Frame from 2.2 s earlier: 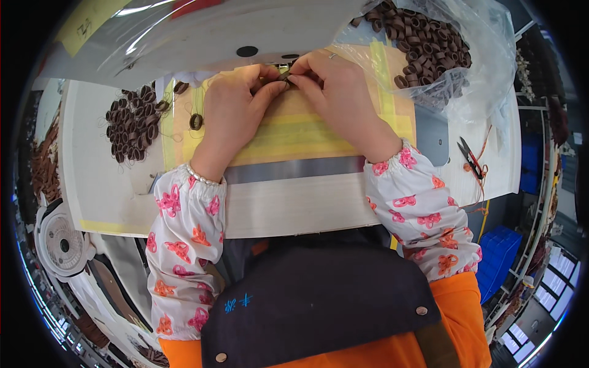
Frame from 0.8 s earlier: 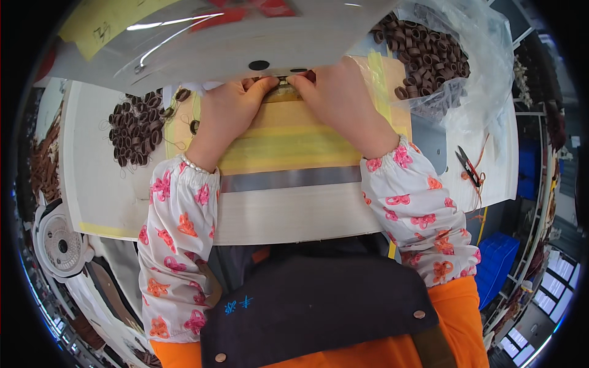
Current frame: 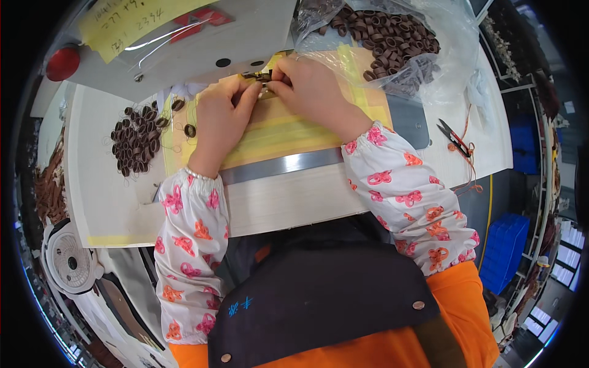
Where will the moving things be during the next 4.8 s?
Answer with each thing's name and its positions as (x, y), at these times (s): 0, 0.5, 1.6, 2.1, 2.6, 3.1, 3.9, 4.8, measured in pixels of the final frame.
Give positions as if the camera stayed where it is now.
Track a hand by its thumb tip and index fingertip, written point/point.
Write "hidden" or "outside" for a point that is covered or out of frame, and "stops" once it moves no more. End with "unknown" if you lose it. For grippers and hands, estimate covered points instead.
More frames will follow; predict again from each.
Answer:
brown leather loop: (264, 78) (200, 113) (176, 118) stops
brown leather loop: hidden hidden (272, 105) (270, 93) (268, 81) (267, 78) (262, 79) (266, 77)
left hand: (259, 84)/(250, 88) (192, 109)/(190, 106) (268, 115)/(266, 100) (267, 96)/(262, 95) (262, 86)/(255, 85) (261, 82)/(253, 84) (254, 84)/(244, 88) (251, 106)/(255, 100)
right hand: (273, 83)/(281, 78) (360, 29)/(356, 22) (278, 103)/(273, 90) (268, 103)/(272, 91) (275, 82)/(277, 75) (276, 79)/(276, 73) (273, 78)/(284, 74) (271, 85)/(281, 80)

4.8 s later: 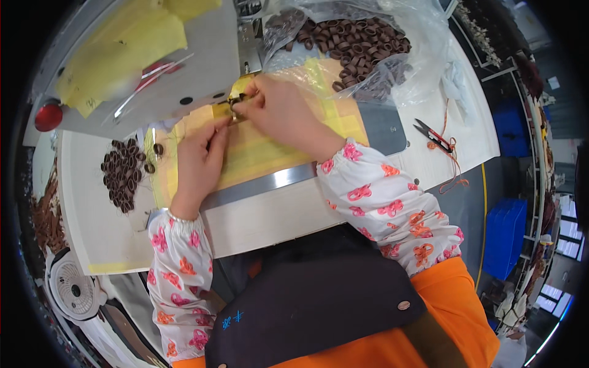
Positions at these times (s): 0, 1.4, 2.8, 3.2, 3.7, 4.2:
brown leather loop: (237, 100) (232, 106) (232, 103) (236, 104) (181, 139) (174, 139)
left hand: (225, 131)/(229, 124) (232, 113)/(225, 120) (228, 107)/(223, 113) (232, 107)/(223, 115) (180, 139)/(175, 131) (225, 116)/(212, 117)
right hand: (242, 108)/(252, 101) (248, 105)/(250, 102) (246, 103)/(254, 98) (247, 102)/(254, 99) (313, 41)/(323, 34) (307, 56)/(310, 49)

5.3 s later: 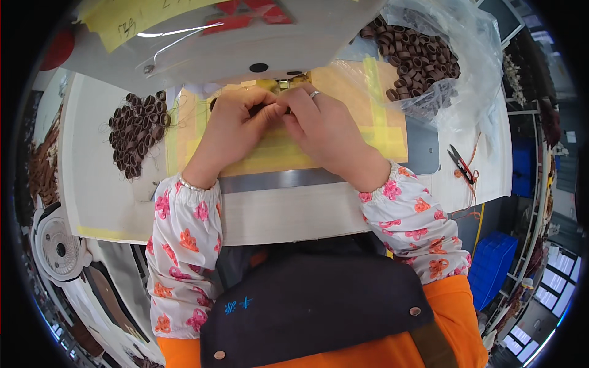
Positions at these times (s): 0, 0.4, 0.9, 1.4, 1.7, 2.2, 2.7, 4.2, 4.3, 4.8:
brown leather loop: (284, 109) (283, 94) (284, 82) (282, 83) (278, 82) (282, 80) (286, 95) (283, 92) (281, 90) (283, 85)
left hand: (281, 109)/(276, 106) (276, 97)/(274, 90) (277, 86)/(269, 85) (273, 85)/(264, 83) (271, 83)/(262, 82) (272, 84)/(264, 82) (280, 130)/(284, 127) (275, 99)/(269, 90) (277, 96)/(270, 88) (272, 87)/(265, 95)
right hand: (291, 119)/(286, 104) (290, 102)/(295, 92) (293, 81)/(297, 77) (294, 82)/(300, 81) (292, 81)/(304, 80) (291, 82)/(300, 78) (280, 100)/(290, 99) (295, 95)/(294, 85) (291, 93)/(292, 85) (295, 81)/(301, 82)

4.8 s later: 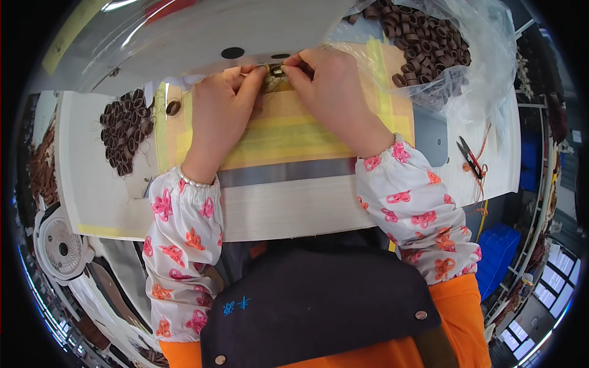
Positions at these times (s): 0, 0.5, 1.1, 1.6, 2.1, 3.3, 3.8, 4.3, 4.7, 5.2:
brown leather loop: (277, 71) (277, 70) (277, 70) (273, 69) (277, 70) (191, 101) stops
brown leather loop: hidden hidden hidden hidden hidden (291, 77) (285, 81) (280, 84) (278, 68) (280, 66)
left hand: (266, 73)/(260, 82) (271, 70)/(261, 83) (272, 70)/(264, 79) (263, 72)/(255, 79) (275, 81)/(260, 89) (258, 82)/(252, 76) (273, 100)/(269, 95) (272, 90)/(269, 85) (272, 74)/(262, 73) (269, 68)/(261, 70)
right hand: (292, 66)/(298, 67) (294, 68)/(301, 66) (293, 71)/(301, 66) (286, 70)/(296, 65) (292, 67)/(299, 61) (294, 81)/(292, 67) (276, 103)/(274, 91) (286, 92)/(293, 82) (289, 69)/(294, 61) (287, 66)/(295, 60)

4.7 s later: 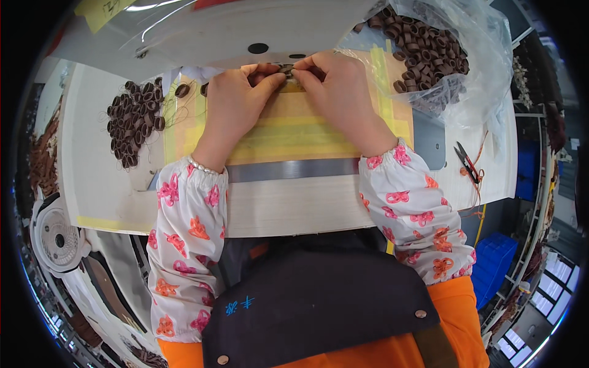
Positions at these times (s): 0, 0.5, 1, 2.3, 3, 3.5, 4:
brown leather loop: (287, 71) (288, 68) (282, 67) (297, 149) (285, 77) stops
left hand: (281, 76)/(271, 75) (278, 70)/(270, 72) (272, 73)/(265, 73) (294, 99)/(300, 92) (280, 85)/(270, 81) (280, 71)/(273, 72) (278, 77)/(271, 71)
right hand: (297, 72)/(302, 65) (296, 69)/(303, 64) (294, 71)/(305, 70) (300, 161)/(301, 149) (296, 80)/(302, 76) (301, 71)/(306, 70) (304, 73)/(309, 70)

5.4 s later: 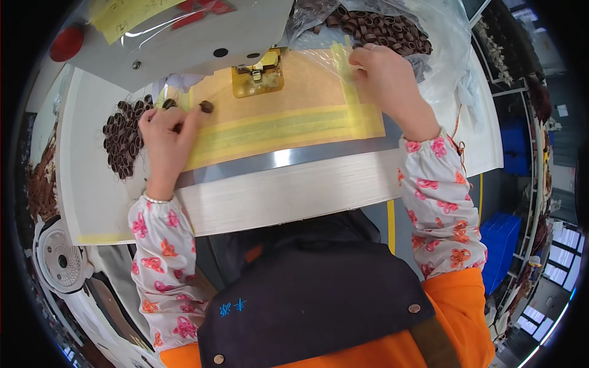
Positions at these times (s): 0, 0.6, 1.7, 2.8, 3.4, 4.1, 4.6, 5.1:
brown leather loop: (206, 107) (191, 106) (191, 106) hidden hidden hidden hidden hidden
brown leather loop: hidden (273, 74) (255, 93) (256, 77) (252, 77) (254, 76) (267, 140) (247, 91)
left hand: (197, 110)/(186, 127) (246, 85)/(235, 73) (247, 101)/(246, 88) (249, 78)/(242, 80) (248, 78)/(241, 82) (237, 82)/(232, 76) (254, 97)/(261, 91) (244, 97)/(245, 88)
right hand: (361, 69)/(357, 63) (276, 81)/(274, 69) (262, 95)/(265, 87) (263, 75)/(269, 71) (264, 77)/(277, 73) (263, 77)/(277, 74) (264, 147)/(265, 138) (254, 93)/(260, 89)

